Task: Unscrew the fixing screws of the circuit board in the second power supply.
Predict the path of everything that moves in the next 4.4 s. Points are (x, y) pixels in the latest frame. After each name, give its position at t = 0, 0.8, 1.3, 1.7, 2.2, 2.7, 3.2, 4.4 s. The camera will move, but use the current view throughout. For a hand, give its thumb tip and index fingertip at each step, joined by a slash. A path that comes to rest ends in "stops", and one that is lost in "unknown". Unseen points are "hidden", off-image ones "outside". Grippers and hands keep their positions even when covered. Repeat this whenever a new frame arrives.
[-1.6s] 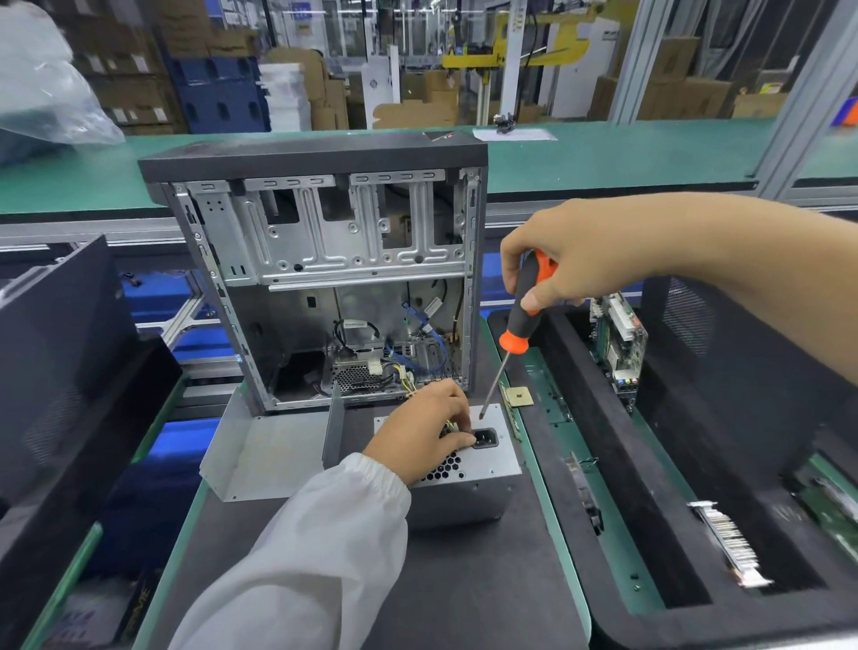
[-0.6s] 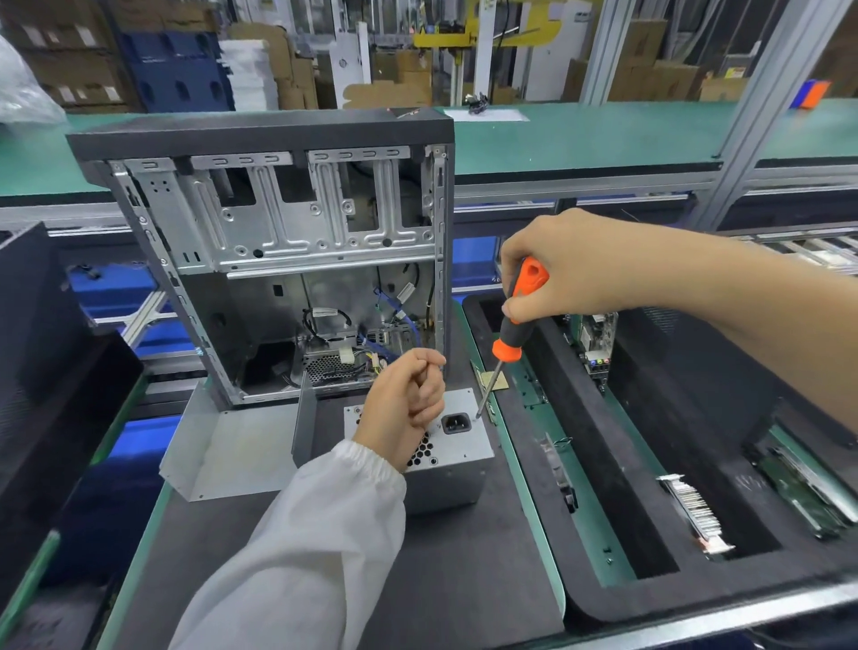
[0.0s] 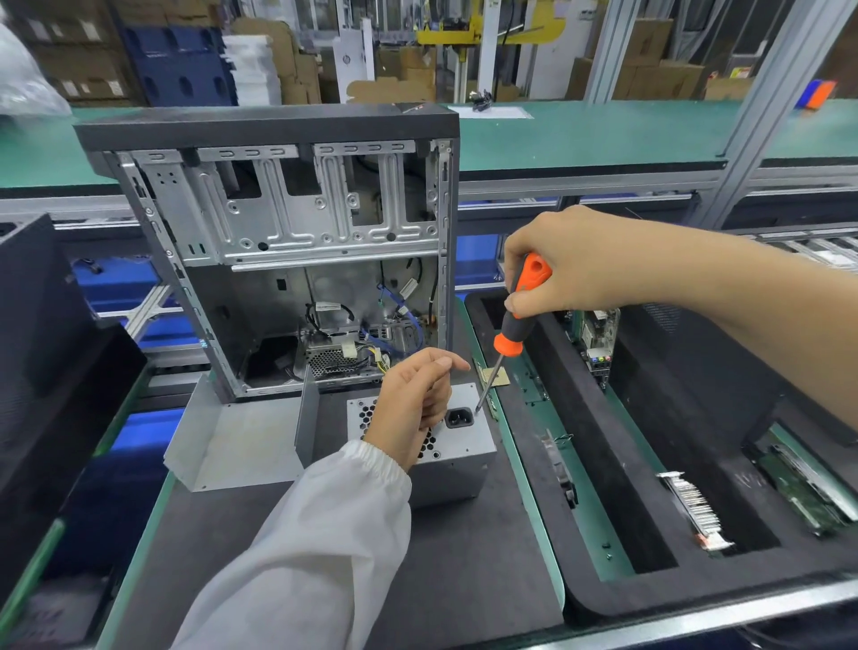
orange and black screwdriver: (509, 342) (503, 345) (503, 346) (502, 347) (502, 348) (497, 342) (496, 343) (484, 339)
left hand: (449, 361)/(469, 369) (490, 385)/(500, 371) (493, 382)/(502, 372) (493, 382)/(503, 374) (492, 384)/(505, 375) (486, 382)/(498, 373) (486, 383)/(498, 376) (486, 374)/(498, 374)
right hand: (504, 303)/(509, 294) (490, 307)/(505, 291) (487, 303)/(503, 290) (486, 308)/(505, 291) (465, 293)/(527, 288) (468, 294)/(506, 279) (467, 292)/(511, 274) (461, 302)/(486, 295)

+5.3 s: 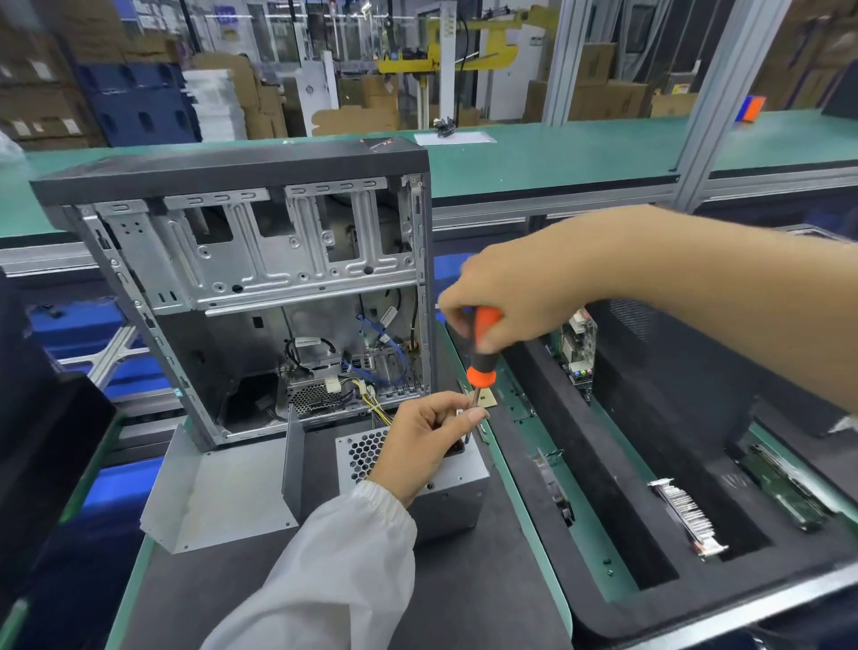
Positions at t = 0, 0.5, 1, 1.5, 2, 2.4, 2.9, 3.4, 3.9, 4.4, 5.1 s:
orange and black screwdriver: (481, 373) (483, 372) (481, 375) (478, 380) (480, 380) (480, 376) (480, 373) (506, 352) (503, 329) (417, 366) (355, 419)
left hand: (481, 406)/(486, 410) (484, 401)/(487, 419) (487, 395)/(487, 414) (490, 388)/(488, 408) (494, 384)/(475, 407) (495, 379)/(480, 402) (497, 388)/(479, 401) (446, 430)/(451, 423) (457, 409)/(447, 424) (229, 538)/(233, 524) (171, 586)/(245, 558)
right hand: (464, 344)/(474, 328) (475, 351)/(457, 327) (470, 373)/(449, 317) (433, 366)/(487, 314) (448, 358)/(497, 325) (442, 339)/(501, 319) (471, 332)/(471, 324) (508, 306)/(496, 295) (508, 286)/(502, 275) (421, 337)/(446, 338) (386, 420)/(378, 429)

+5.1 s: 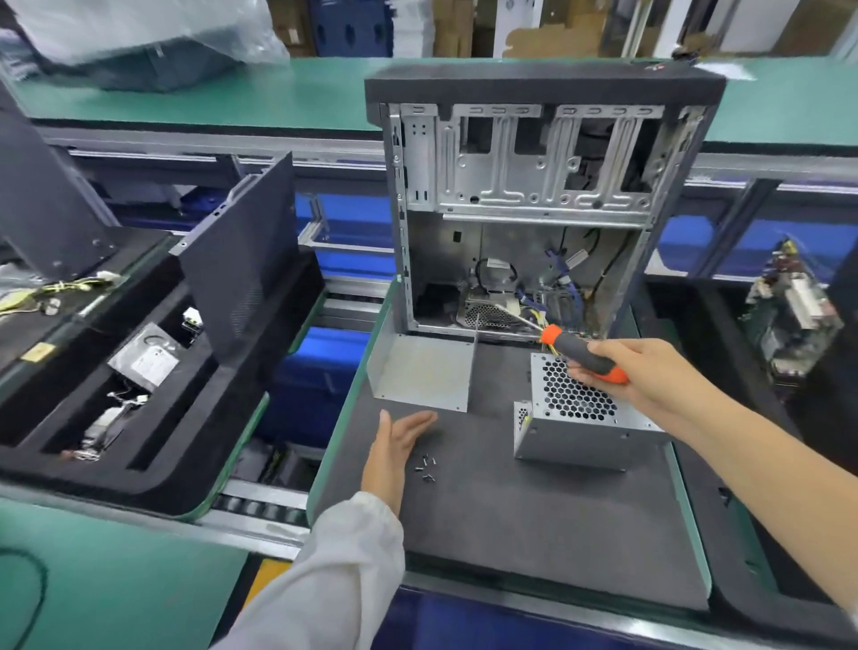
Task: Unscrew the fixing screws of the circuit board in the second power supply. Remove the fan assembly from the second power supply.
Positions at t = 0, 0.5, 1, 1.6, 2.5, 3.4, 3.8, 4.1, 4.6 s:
orange and black screwdriver: (558, 339) (663, 332) (694, 355) (691, 461) (640, 461) (629, 477) (690, 436) (686, 370) (579, 389)
open metal power supply with circuit board: (583, 413) (583, 413) (587, 410) (566, 438) (558, 445) (562, 444) (574, 441) (565, 445) (565, 445)
small black cooling fan: hidden hidden hidden (565, 465) (561, 456) (594, 445) (598, 440) (567, 383) (428, 352)
left hand: (385, 416)/(430, 419) (475, 382)/(490, 391) (558, 377)/(565, 371) (557, 466)/(559, 456) (558, 440)/(548, 448) (613, 405)/(567, 430) (618, 404)/(571, 430) (555, 372)/(557, 380) (422, 370)/(423, 369)
right hand: (588, 348)/(577, 354) (642, 361)/(649, 364) (645, 380)/(660, 375) (645, 484)/(670, 489) (620, 486)/(625, 480) (626, 495)/(626, 487) (652, 448)/(658, 449) (642, 382)/(642, 384) (550, 408)/(550, 402)

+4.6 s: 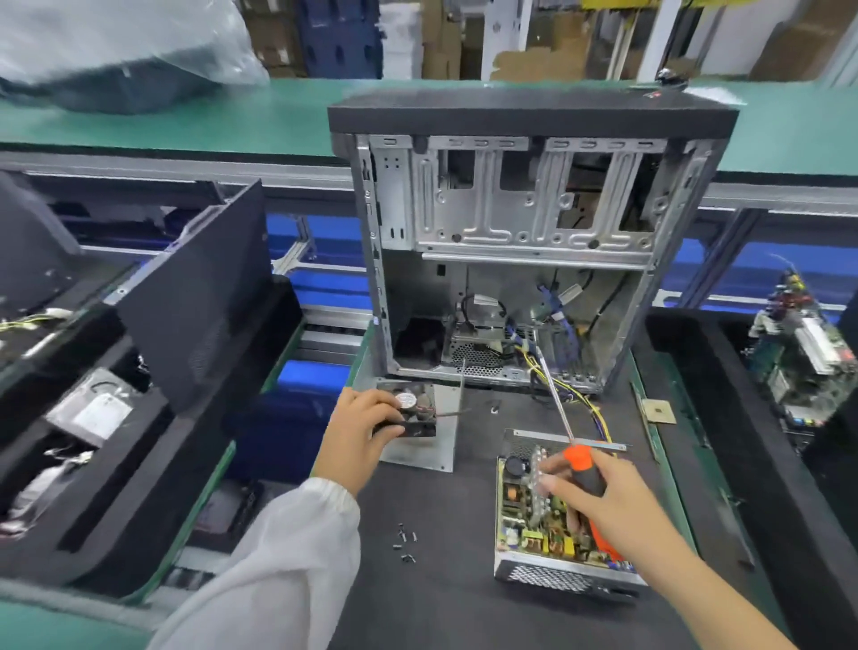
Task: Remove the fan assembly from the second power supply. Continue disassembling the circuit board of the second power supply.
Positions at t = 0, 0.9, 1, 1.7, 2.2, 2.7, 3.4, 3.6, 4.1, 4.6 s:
orange and black screwdriver: (578, 457) (609, 448) (609, 445) (545, 424) (531, 422) (538, 427) (538, 428) (539, 429) (536, 424) (532, 426)
small black cooling fan: (406, 407) (389, 414) stops
left hand: (399, 427)/(400, 426) (501, 458)/(509, 416) (489, 459)/(510, 422) (467, 484)/(477, 480) (473, 479)/(497, 448) (485, 484)/(500, 449) stops
right hand: (545, 479)/(545, 473) (616, 469)/(623, 451) (629, 461)/(625, 438) (536, 412)/(558, 394) (523, 407)/(544, 394) (533, 409)/(553, 395) (533, 412)/(553, 396) (531, 411)/(554, 396) (529, 405)/(549, 391) (523, 409)/(545, 393)

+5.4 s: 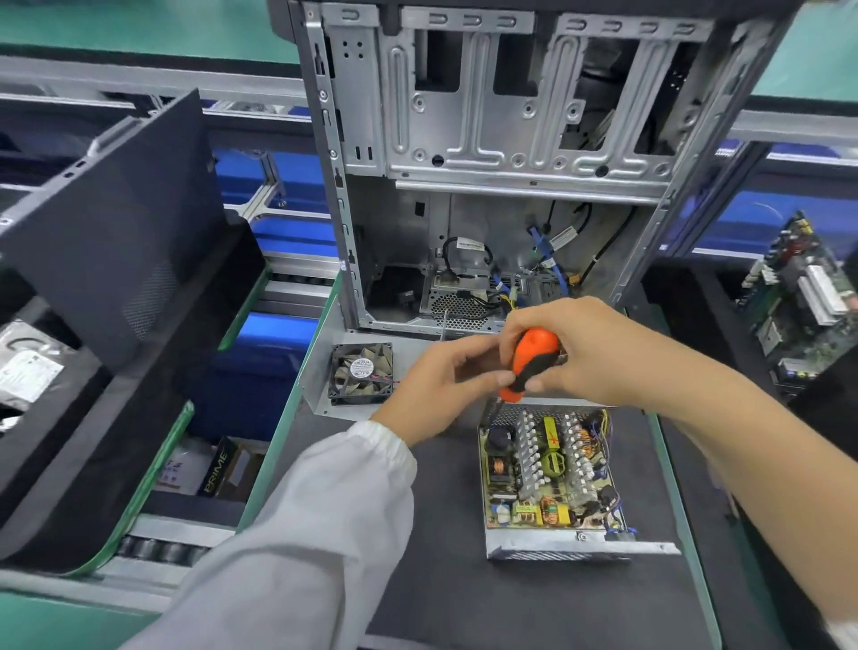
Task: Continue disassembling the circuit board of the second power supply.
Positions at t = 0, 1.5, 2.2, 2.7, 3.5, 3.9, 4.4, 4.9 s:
left hand: (511, 378)/(523, 345) (529, 406)/(517, 387) (502, 400)/(505, 376) (514, 401)/(518, 381) (523, 403)/(527, 375) (518, 394)/(511, 375) (532, 411)/(512, 377) (516, 408)/(527, 384)
right hand: (516, 388)/(500, 364) (528, 397)/(494, 363) (533, 371)/(476, 355) (514, 382)/(482, 354) (491, 358)/(514, 330) (492, 393)/(523, 343) (494, 391)/(517, 344) (520, 407)/(482, 364)

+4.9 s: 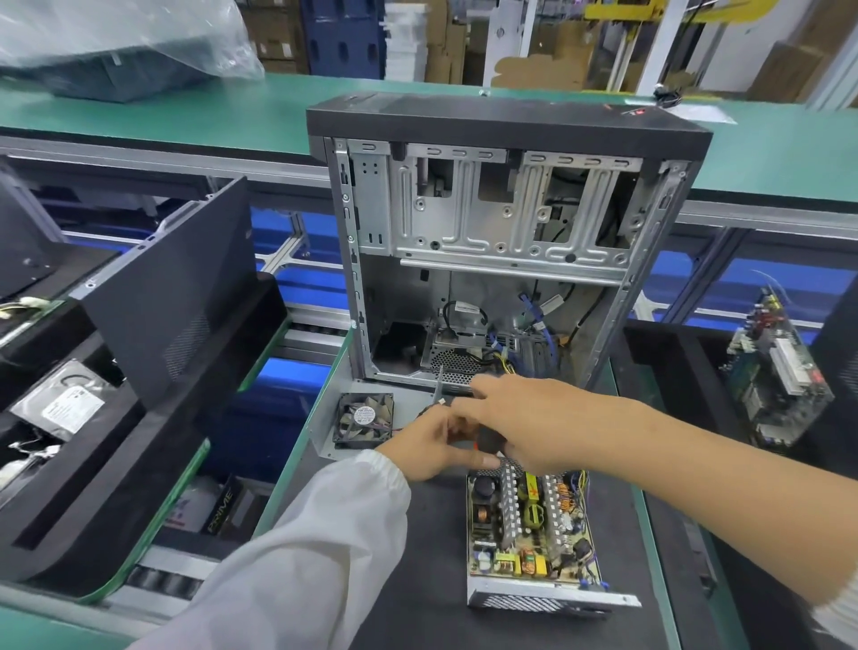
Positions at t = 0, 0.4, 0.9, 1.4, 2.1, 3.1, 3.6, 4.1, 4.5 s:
orange and black screwdriver: (489, 440) (488, 443) (483, 445) (487, 447) (499, 422) (536, 419) (542, 427) (500, 458) (488, 505)
left hand: (494, 459)/(504, 437) (493, 454)/(506, 436) (507, 460)/(513, 445) (475, 462)/(485, 426) (442, 481)/(447, 481) (455, 473)/(465, 471) (451, 475)/(469, 462) (425, 503)/(445, 507) (432, 545)/(443, 548)
right hand: (494, 457)/(463, 417) (496, 434)/(473, 412) (495, 441)/(476, 415) (496, 439)/(477, 431) (546, 399)/(500, 411) (586, 406)/(546, 405) (588, 411)/(552, 414) (509, 448)/(499, 434) (480, 478)/(488, 472)

